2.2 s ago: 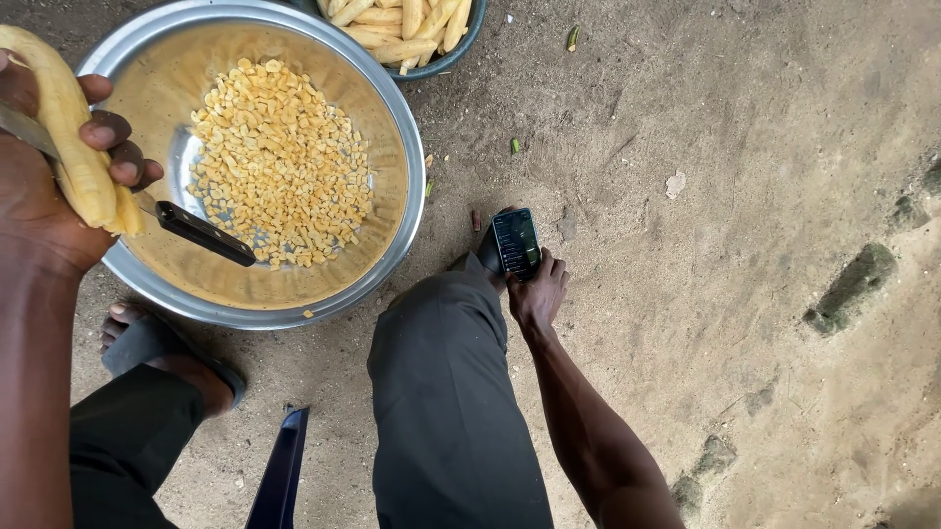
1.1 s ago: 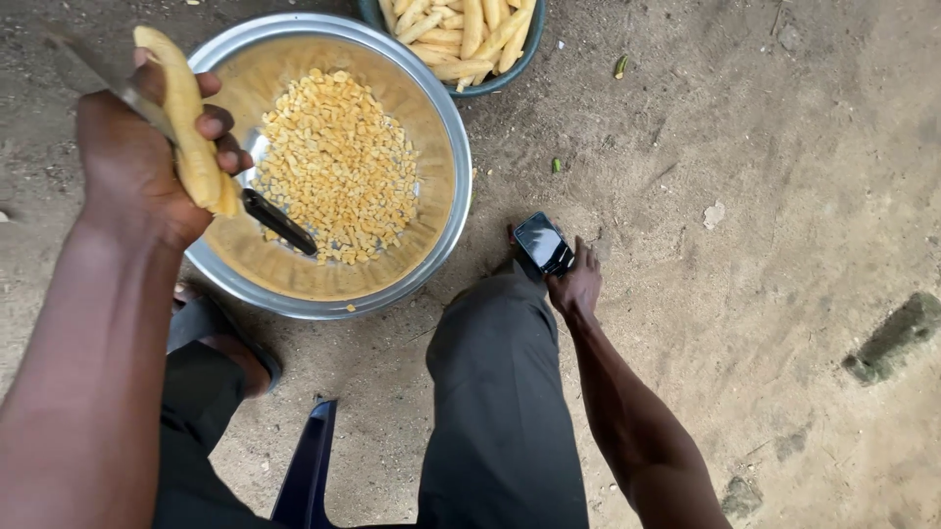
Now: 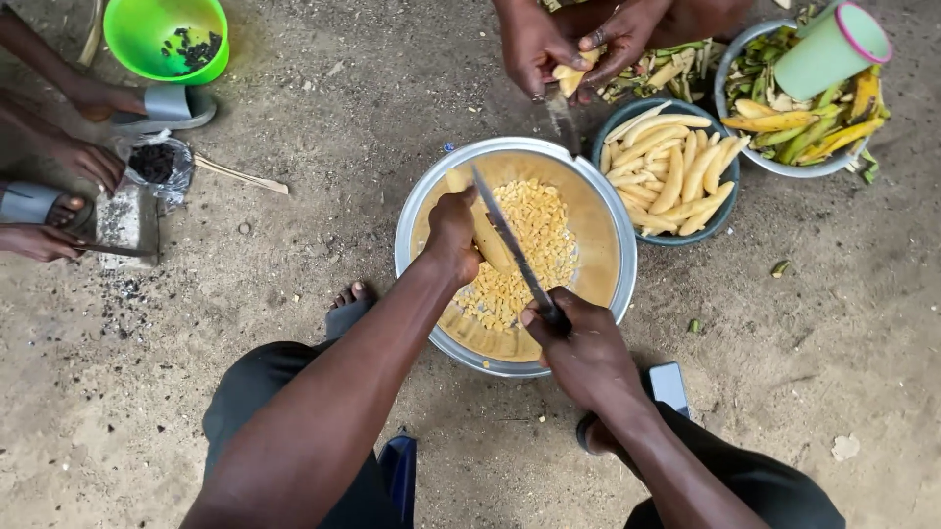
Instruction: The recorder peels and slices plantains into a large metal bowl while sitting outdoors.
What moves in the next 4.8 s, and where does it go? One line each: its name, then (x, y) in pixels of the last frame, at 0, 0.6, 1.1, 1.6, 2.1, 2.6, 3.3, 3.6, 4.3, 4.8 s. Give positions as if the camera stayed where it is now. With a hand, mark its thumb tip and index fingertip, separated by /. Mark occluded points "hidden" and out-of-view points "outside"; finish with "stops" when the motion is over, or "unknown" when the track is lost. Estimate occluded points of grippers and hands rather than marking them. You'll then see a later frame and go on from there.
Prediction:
peeled plantain: (487, 232) (514, 247) (519, 292) (500, 281) (504, 236) (528, 252) (525, 260) (521, 265) stops
black-handled kitchen knife: (522, 262) (569, 241) (576, 244) (587, 242) (595, 237) (568, 243) (551, 252) (550, 256) (550, 264) (538, 253)
left hand: (462, 189)/(483, 202) (508, 224)/(510, 225) (540, 266)/(546, 280) (518, 257)/(525, 275) (518, 219)/(533, 197) (547, 228)/(571, 223) (531, 239)/(552, 238) (531, 242)/(554, 237) (519, 233)/(537, 237) (520, 240)/(537, 236)
right hand: (521, 317)/(531, 328) (532, 277)/(542, 264) (551, 290)/(557, 282) (562, 278)/(573, 272) (564, 268)/(582, 287) (565, 264)/(589, 272) (569, 274)/(577, 269) (574, 280)/(575, 281) (550, 288)/(561, 278) (555, 287)/(563, 273)

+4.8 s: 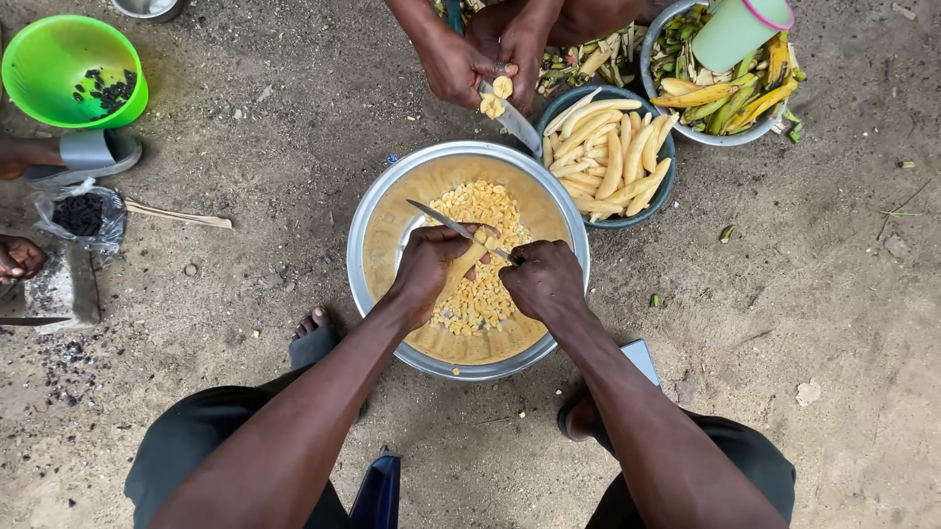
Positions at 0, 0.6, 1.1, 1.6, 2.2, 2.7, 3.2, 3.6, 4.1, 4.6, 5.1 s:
peeled plantain: (465, 262) (464, 266) (454, 267) (460, 269) (453, 275) (457, 279) (449, 282) (453, 279) (455, 276) (455, 284) (456, 291)
left hand: (466, 238)/(483, 231) (475, 240)/(492, 249) (459, 237)/(479, 235) (461, 239)/(482, 239) (459, 247)/(469, 242) (458, 246)/(477, 245) (446, 241)/(462, 242) (455, 242)/(470, 240) (455, 247)/(465, 246) (457, 241)/(470, 234) (468, 252)/(474, 258)
right hand: (511, 278)/(517, 263) (504, 280)/(512, 273) (502, 283)/(508, 272) (500, 281)/(509, 282) (491, 289)/(501, 275) (492, 280)/(500, 282) (490, 290)/(503, 292) (488, 290)/(500, 293) (489, 286)/(499, 291) (492, 283)/(509, 298) (471, 286)/(481, 298)

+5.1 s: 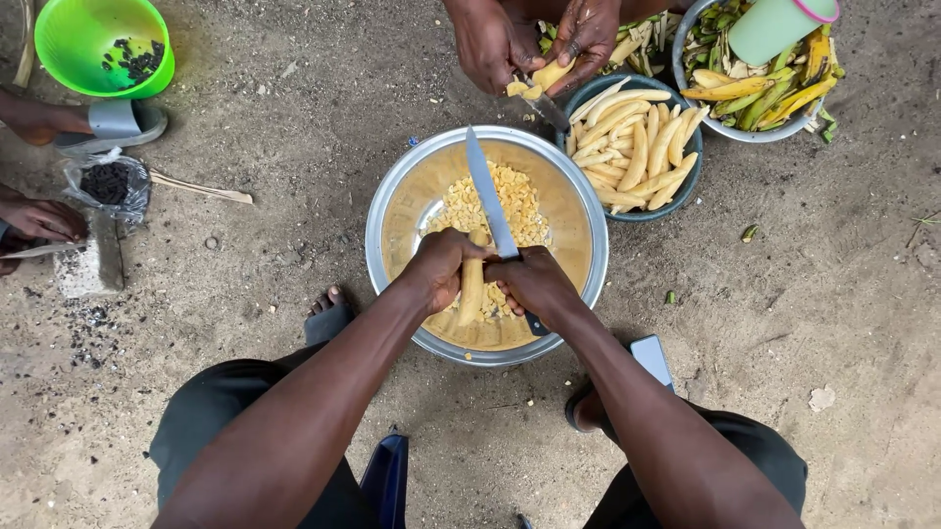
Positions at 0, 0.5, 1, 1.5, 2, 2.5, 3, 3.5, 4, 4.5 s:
peeled plantain: (472, 276) (470, 260) (480, 254) (477, 259) (471, 262) (476, 256) (477, 257) (472, 253) (477, 261) (475, 265)
left hand: (486, 238)/(492, 245) (482, 221)/(497, 223) (488, 224)/(510, 214) (485, 225)/(505, 223) (477, 227)/(491, 228) (481, 226)/(502, 222) (483, 226)/(501, 237) (475, 222)/(478, 210) (483, 232)/(496, 232) (482, 234)/(497, 231)
right hand: (488, 272)/(497, 285) (506, 267)/(525, 267) (519, 268)/(525, 256) (514, 260)/(521, 257) (512, 281)/(526, 286) (513, 272)/(523, 277) (511, 268)/(515, 273) (511, 276)/(527, 288) (510, 276)/(519, 281) (509, 276)/(522, 291)

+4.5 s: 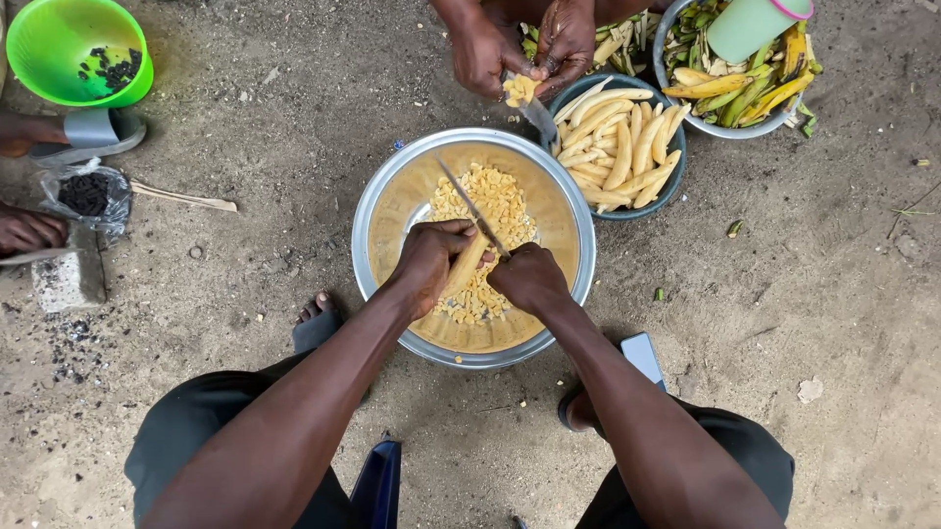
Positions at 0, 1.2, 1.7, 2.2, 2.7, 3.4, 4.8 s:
left hand: (470, 235)/(486, 232) (469, 234)/(470, 220) (480, 242)/(481, 231) (482, 248)/(480, 224) (488, 235)/(483, 246) (474, 238)/(476, 249) (469, 241)/(474, 242)
right hand: (499, 277)/(513, 291) (497, 280)/(515, 291) (499, 283)/(514, 288) (491, 268)/(512, 278) (500, 271)/(516, 251) (494, 279)/(489, 220) (512, 242)/(517, 240)

